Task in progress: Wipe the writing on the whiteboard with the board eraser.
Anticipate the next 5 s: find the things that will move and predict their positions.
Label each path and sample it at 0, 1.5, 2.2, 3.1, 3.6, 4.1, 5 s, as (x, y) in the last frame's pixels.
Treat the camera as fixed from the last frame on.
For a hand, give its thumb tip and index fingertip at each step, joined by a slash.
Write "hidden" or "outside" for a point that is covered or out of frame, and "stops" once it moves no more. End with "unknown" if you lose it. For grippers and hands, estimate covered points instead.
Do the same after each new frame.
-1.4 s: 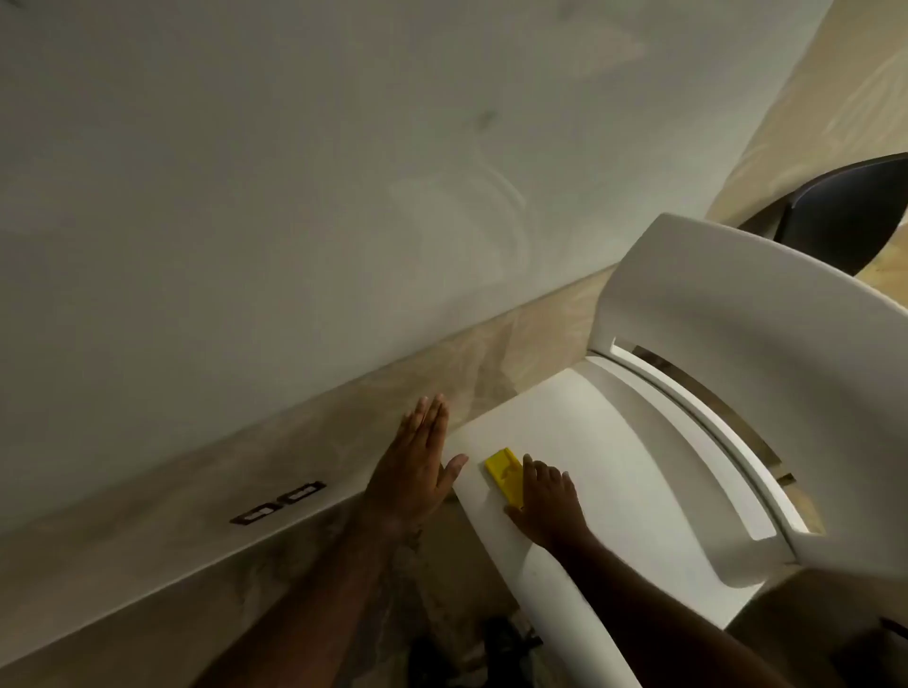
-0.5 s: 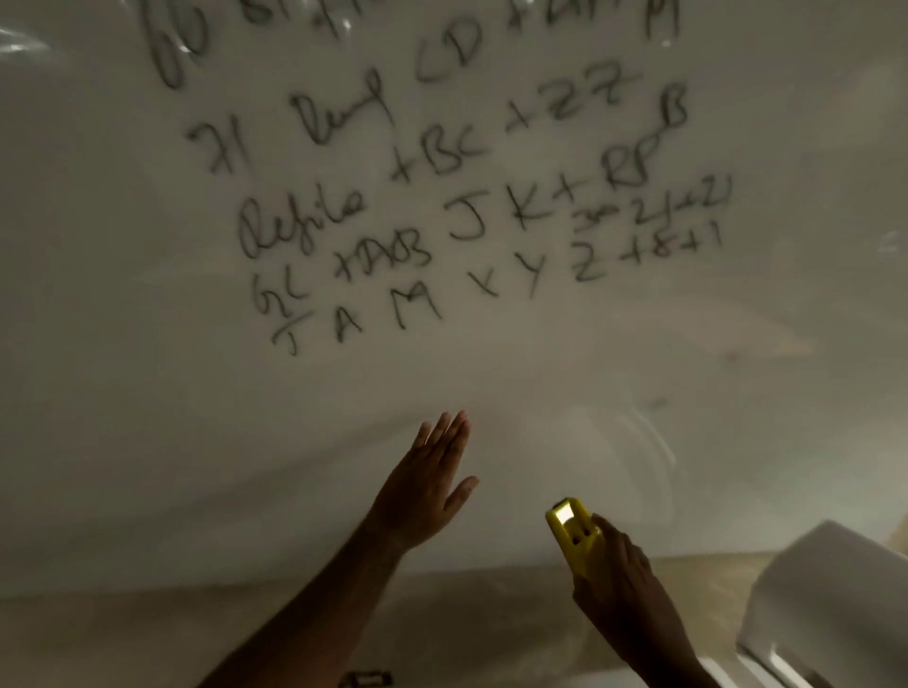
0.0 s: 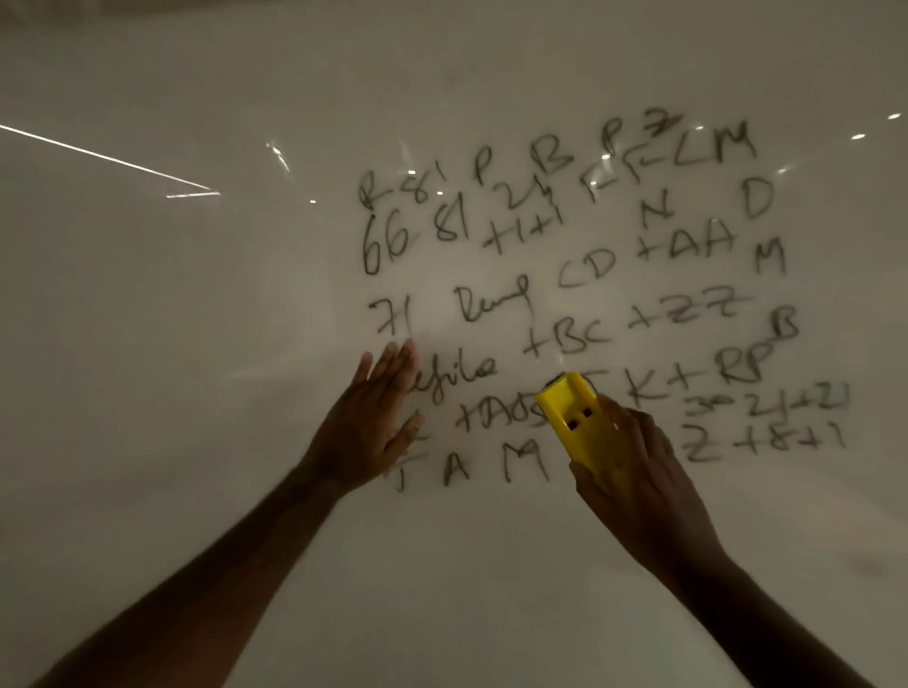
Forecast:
yellow board eraser: (590, 433) (413, 148) (401, 168) (386, 279) (411, 222) (465, 128) (479, 210)
left hand: (420, 410)/(409, 351) (320, 211)/(295, 162) (318, 214)/(294, 164) (315, 217)/(295, 167) (318, 218)/(298, 168) (372, 196)/(351, 141) (392, 189)/(373, 133)
right hand: (575, 475)/(603, 404) (428, 173)/(419, 120) (424, 191)/(407, 143) (426, 292)/(389, 257) (438, 247)/(416, 205) (482, 157)/(476, 107) (504, 236)/(487, 193)

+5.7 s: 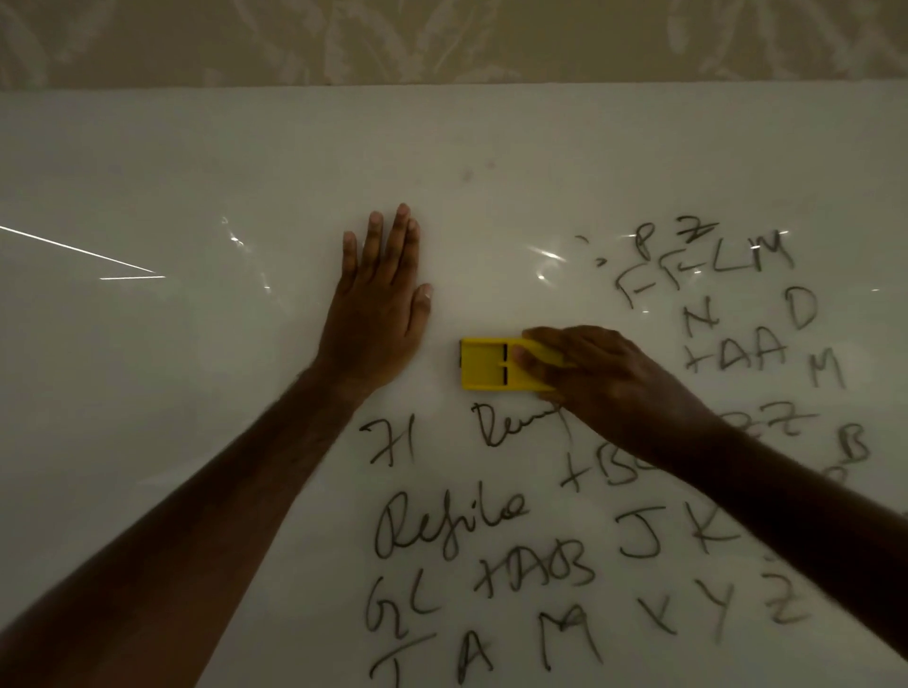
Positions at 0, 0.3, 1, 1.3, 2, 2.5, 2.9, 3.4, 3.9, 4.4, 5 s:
yellow board eraser: (516, 365) (554, 274) (556, 233) (585, 326) (633, 284) (653, 284) (658, 212) (727, 186) (778, 227) (796, 303) (789, 320)
left hand: (420, 282)/(403, 222) (431, 278)/(409, 219) (460, 270)/(440, 210) (463, 271)/(442, 210) (504, 274)/(481, 211) (537, 273)/(521, 211) (546, 275)/(525, 212) (550, 274)/(529, 211) (568, 276)/(545, 213) (571, 280)/(552, 216) (572, 281)/(555, 217)
right hand: (553, 387)/(525, 344) (579, 298)/(569, 250) (580, 273)/(570, 221) (616, 356)/(594, 309) (665, 303)/(649, 253) (682, 315)/(672, 264) (682, 244)/(677, 191) (749, 223)/(746, 172) (802, 261)/(801, 209) (827, 332)/(822, 282) (829, 352)/(817, 302)

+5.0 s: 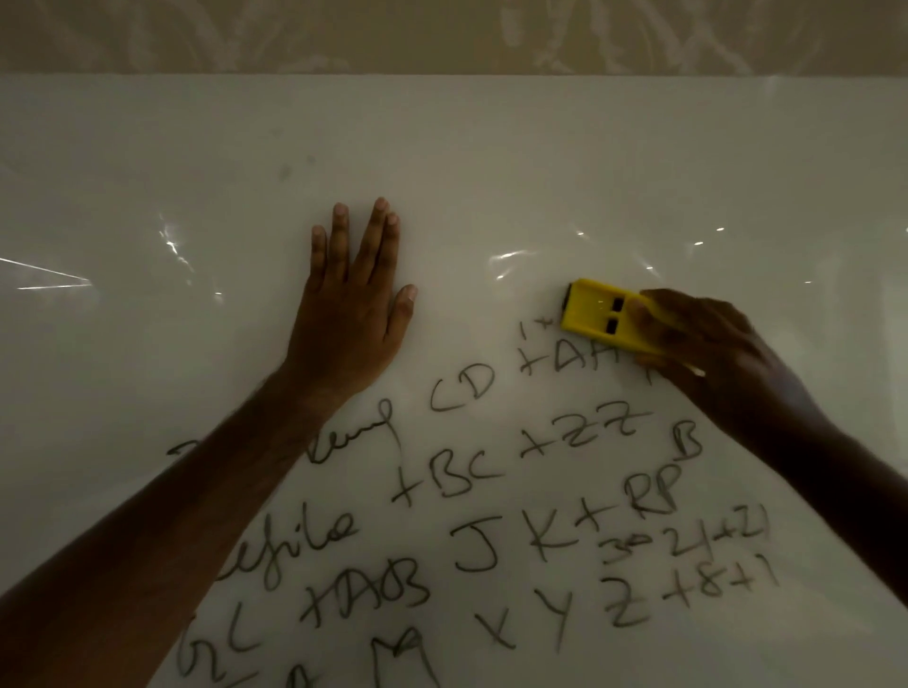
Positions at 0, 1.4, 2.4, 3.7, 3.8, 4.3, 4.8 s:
yellow board eraser: (620, 318) (679, 306) (525, 349) (488, 330) (486, 364) (451, 349) (458, 325)
left hand: (405, 282)/(381, 216) (405, 283)/(382, 215) (405, 285)/(383, 219) (383, 305)/(363, 237) (379, 311)/(357, 240) (333, 308)/(305, 238) (308, 312)/(277, 243)
right hand: (654, 349)/(643, 298) (684, 339)/(691, 290) (556, 386)/(543, 340) (510, 368)/(503, 315) (517, 401)/(503, 351) (477, 381)/(462, 333) (475, 357)/(463, 311)

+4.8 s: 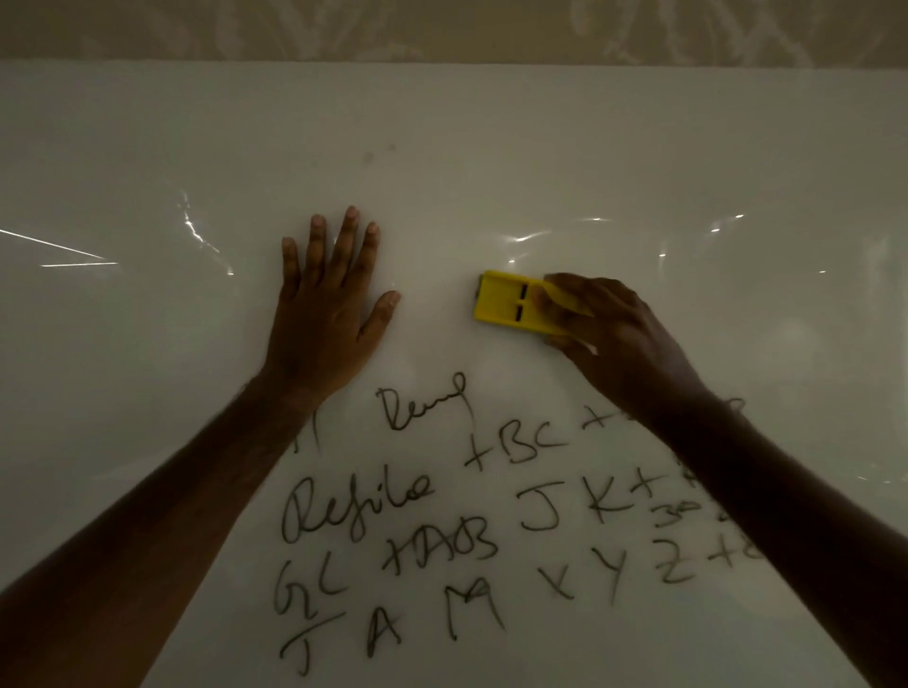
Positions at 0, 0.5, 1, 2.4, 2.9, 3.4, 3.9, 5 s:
yellow board eraser: (529, 305) (506, 340) (442, 406) (384, 408) (347, 438) (325, 390) (310, 385) (339, 461)
left hand: (387, 291)/(359, 226) (349, 295)/(320, 230) (329, 298)/(302, 231) (269, 312)/(244, 249) (250, 315)/(232, 253) (246, 318)/(224, 257) (238, 325)/(217, 263) (232, 346)/(205, 284)
right hand: (545, 335)/(534, 292) (533, 365)/(516, 325) (477, 412)/(451, 378) (420, 415)/(388, 381) (390, 445)/(353, 414) (363, 420)/(331, 380) (345, 410)/(320, 365) (377, 465)/(340, 432)

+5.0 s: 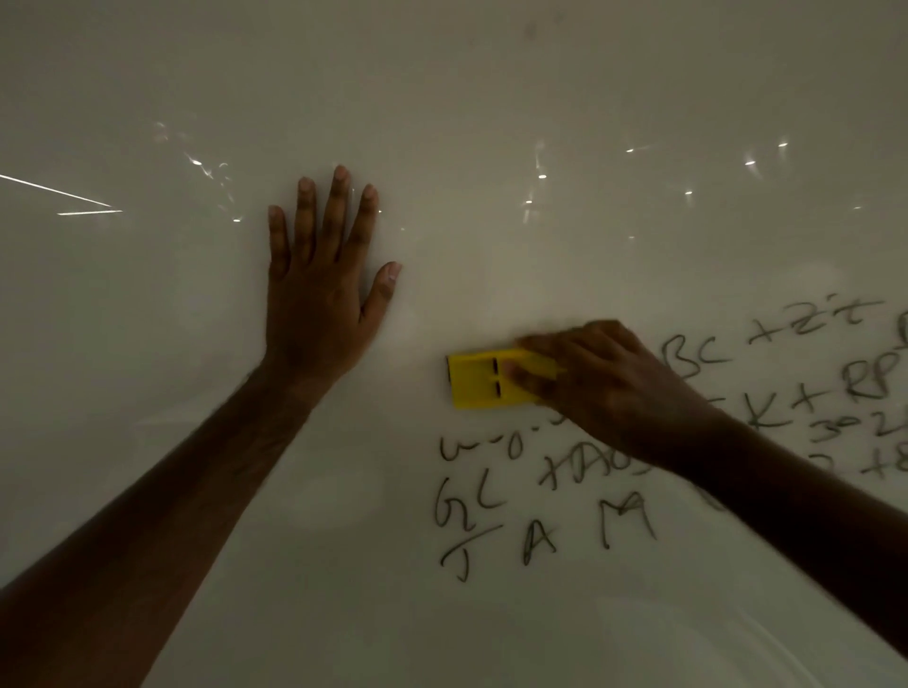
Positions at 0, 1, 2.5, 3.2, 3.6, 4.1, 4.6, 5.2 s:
yellow board eraser: (505, 377) (493, 441) (629, 334) (679, 308) (702, 375) (729, 358) (757, 289) (798, 271)
left hand: (382, 259)/(351, 189) (385, 273)/(351, 205) (474, 282)/(447, 220) (500, 277)/(481, 215) (533, 271)/(512, 208) (571, 267)/(555, 203) (589, 267)/(565, 203) (603, 267)/(574, 204)
right hand: (543, 381)/(510, 347) (544, 447)/(508, 420) (663, 355)/(644, 315) (708, 339)/(699, 295) (739, 386)/(722, 346) (766, 383)/(752, 343) (784, 331)/(777, 287) (824, 314)/(813, 272)

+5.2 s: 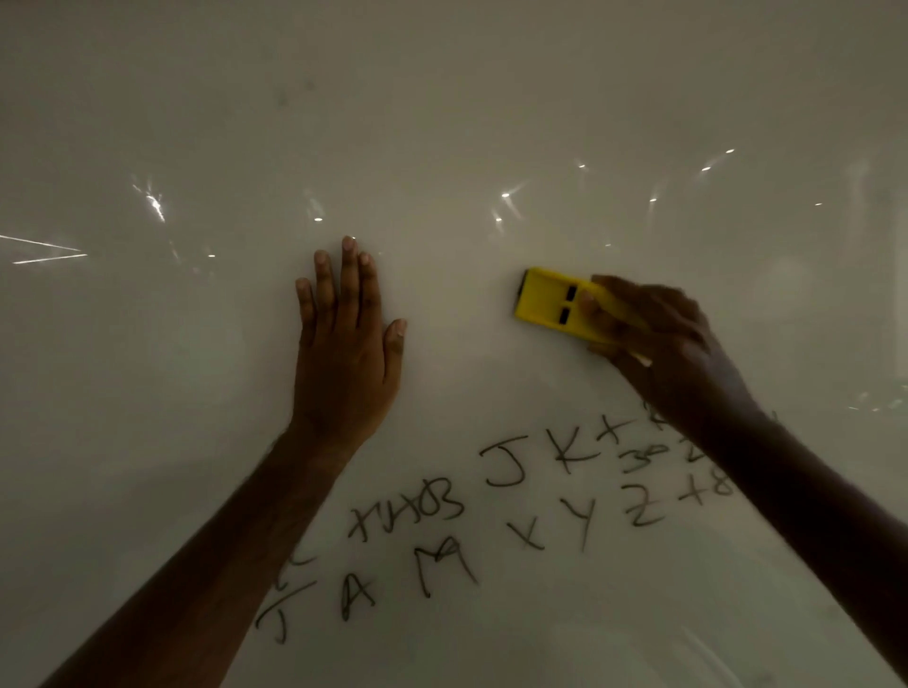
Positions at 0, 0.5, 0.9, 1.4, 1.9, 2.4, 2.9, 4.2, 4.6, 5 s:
yellow board eraser: (573, 308) (632, 290) (685, 362) (683, 349) (712, 349) (683, 412) (611, 456) (528, 485) (488, 410) (493, 447)
left hand: (392, 316)/(354, 257) (405, 321)/(365, 258) (415, 322)/(375, 257) (416, 322)/(378, 259) (416, 322)/(381, 260) (416, 322)/(383, 260) (415, 322)/(384, 259) (411, 334)/(387, 265) (393, 340)/(354, 270) (315, 353)/(264, 286)
right hand: (599, 350)/(587, 309) (658, 326)/(650, 279) (712, 396)/(701, 353) (707, 387)/(706, 338) (735, 397)/(737, 342) (717, 442)/(704, 396) (645, 490)/(623, 447) (567, 504)/(542, 472) (513, 449)/(491, 409) (520, 464)/(495, 429)

